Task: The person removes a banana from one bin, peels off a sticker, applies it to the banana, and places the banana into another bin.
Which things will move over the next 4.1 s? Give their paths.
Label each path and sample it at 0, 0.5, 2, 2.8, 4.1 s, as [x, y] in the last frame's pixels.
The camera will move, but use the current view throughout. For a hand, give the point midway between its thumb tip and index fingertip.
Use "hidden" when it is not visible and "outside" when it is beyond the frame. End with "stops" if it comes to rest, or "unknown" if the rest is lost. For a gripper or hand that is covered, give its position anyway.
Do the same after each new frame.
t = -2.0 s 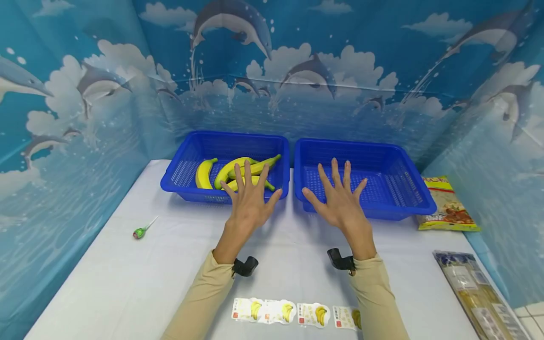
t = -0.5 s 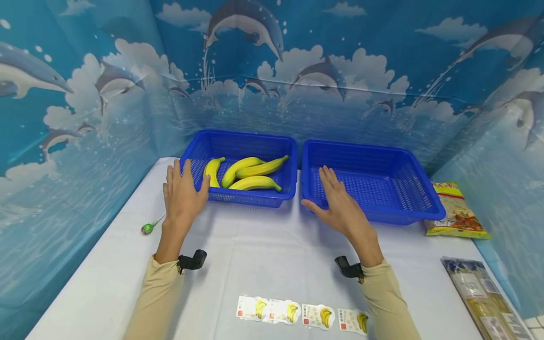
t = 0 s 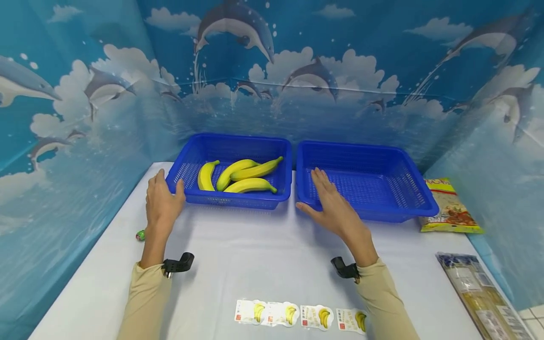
right hand: [313, 187] [315, 178] [279, 162] [270, 161] [268, 165]

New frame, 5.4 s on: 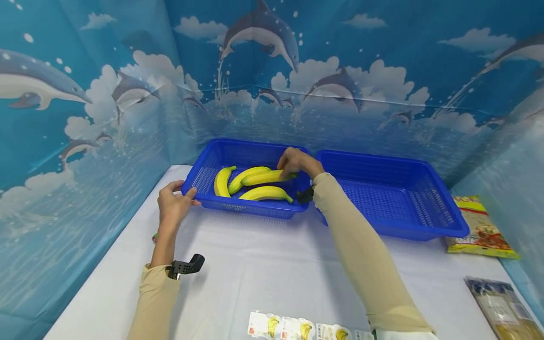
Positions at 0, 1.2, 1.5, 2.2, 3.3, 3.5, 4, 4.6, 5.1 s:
yellow banana: [269, 177] [276, 164] [280, 172] [285, 188] [304, 225] [306, 232] [312, 245] [313, 257] [314, 258]
right hand: [287, 173] [299, 163] [301, 171] [311, 188] [329, 226] [331, 234] [337, 246] [336, 258] [335, 260]

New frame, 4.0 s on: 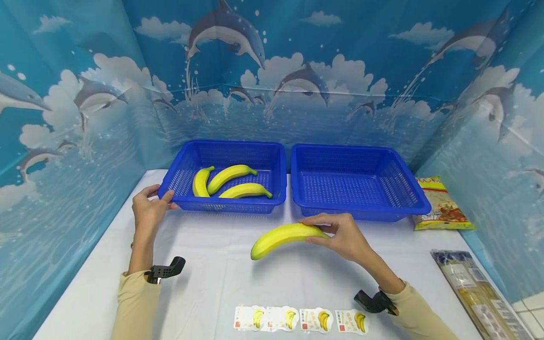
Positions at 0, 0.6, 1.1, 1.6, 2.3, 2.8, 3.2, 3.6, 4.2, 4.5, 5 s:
yellow banana: [289, 232] [291, 244] stops
left hand: [172, 188] [172, 188] [172, 188] [171, 188] [171, 188] [176, 189] [231, 199] [295, 243] [338, 306] [337, 315] [331, 316]
right hand: [312, 232] [313, 244] [313, 245] [315, 245] [314, 245] [314, 245] [314, 245] [315, 242] stops

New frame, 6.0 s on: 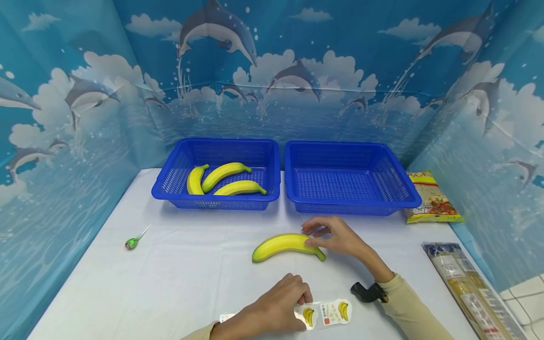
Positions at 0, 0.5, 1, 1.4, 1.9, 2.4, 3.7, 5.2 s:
strip of banana stickers: [287, 317] [284, 314] [279, 296] [277, 288] [276, 278] [276, 278] [273, 278] [275, 288]
white banana sticker: [337, 312] [327, 302] [317, 280] [313, 273] [311, 267] [312, 267] [313, 272] [319, 272]
left hand: [315, 316] [312, 305] [308, 285] [307, 277] [308, 268] [308, 269] [302, 274] [306, 283]
right hand: [312, 236] [316, 230] [316, 230] [312, 246] [311, 262] [312, 265] [316, 270] [318, 262]

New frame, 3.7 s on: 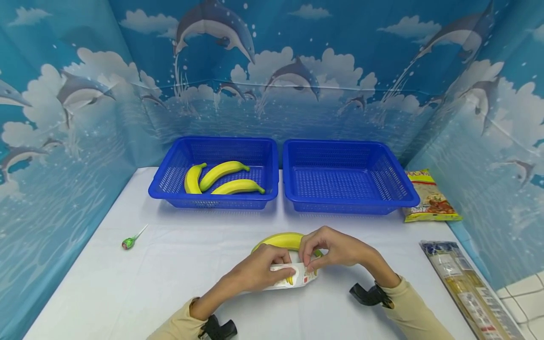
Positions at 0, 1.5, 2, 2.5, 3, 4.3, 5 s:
white banana sticker: [311, 272] [317, 272] [315, 269] [312, 266] [305, 263] [288, 243] [286, 239]
left hand: [301, 274] [304, 283] [306, 274] [308, 270] [300, 262] [282, 246] [280, 244]
right hand: [314, 270] [316, 262] [314, 260] [309, 258] [306, 255] [304, 237] [302, 233]

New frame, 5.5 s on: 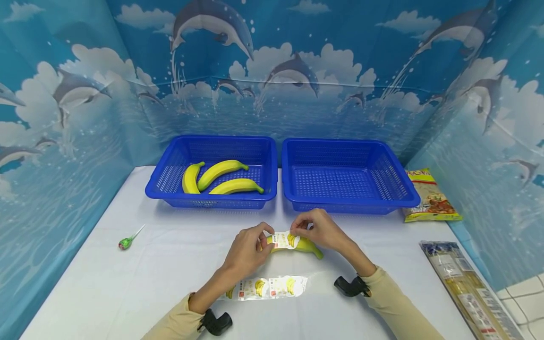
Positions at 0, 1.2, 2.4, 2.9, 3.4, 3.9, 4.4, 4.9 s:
yellow banana: [286, 243] [287, 243] [288, 243] [290, 238] [291, 231] [302, 224] [317, 217] [324, 207]
white banana sticker: [286, 240] [285, 241] [286, 243] [288, 237] [289, 230] [301, 223] [317, 215] [323, 206]
left hand: [281, 240] [284, 242] [279, 245] [282, 240] [282, 233] [284, 221] [287, 211] [292, 203]
right hand: [300, 234] [297, 240] [298, 245] [298, 232] [299, 222] [311, 215] [327, 208] [332, 197]

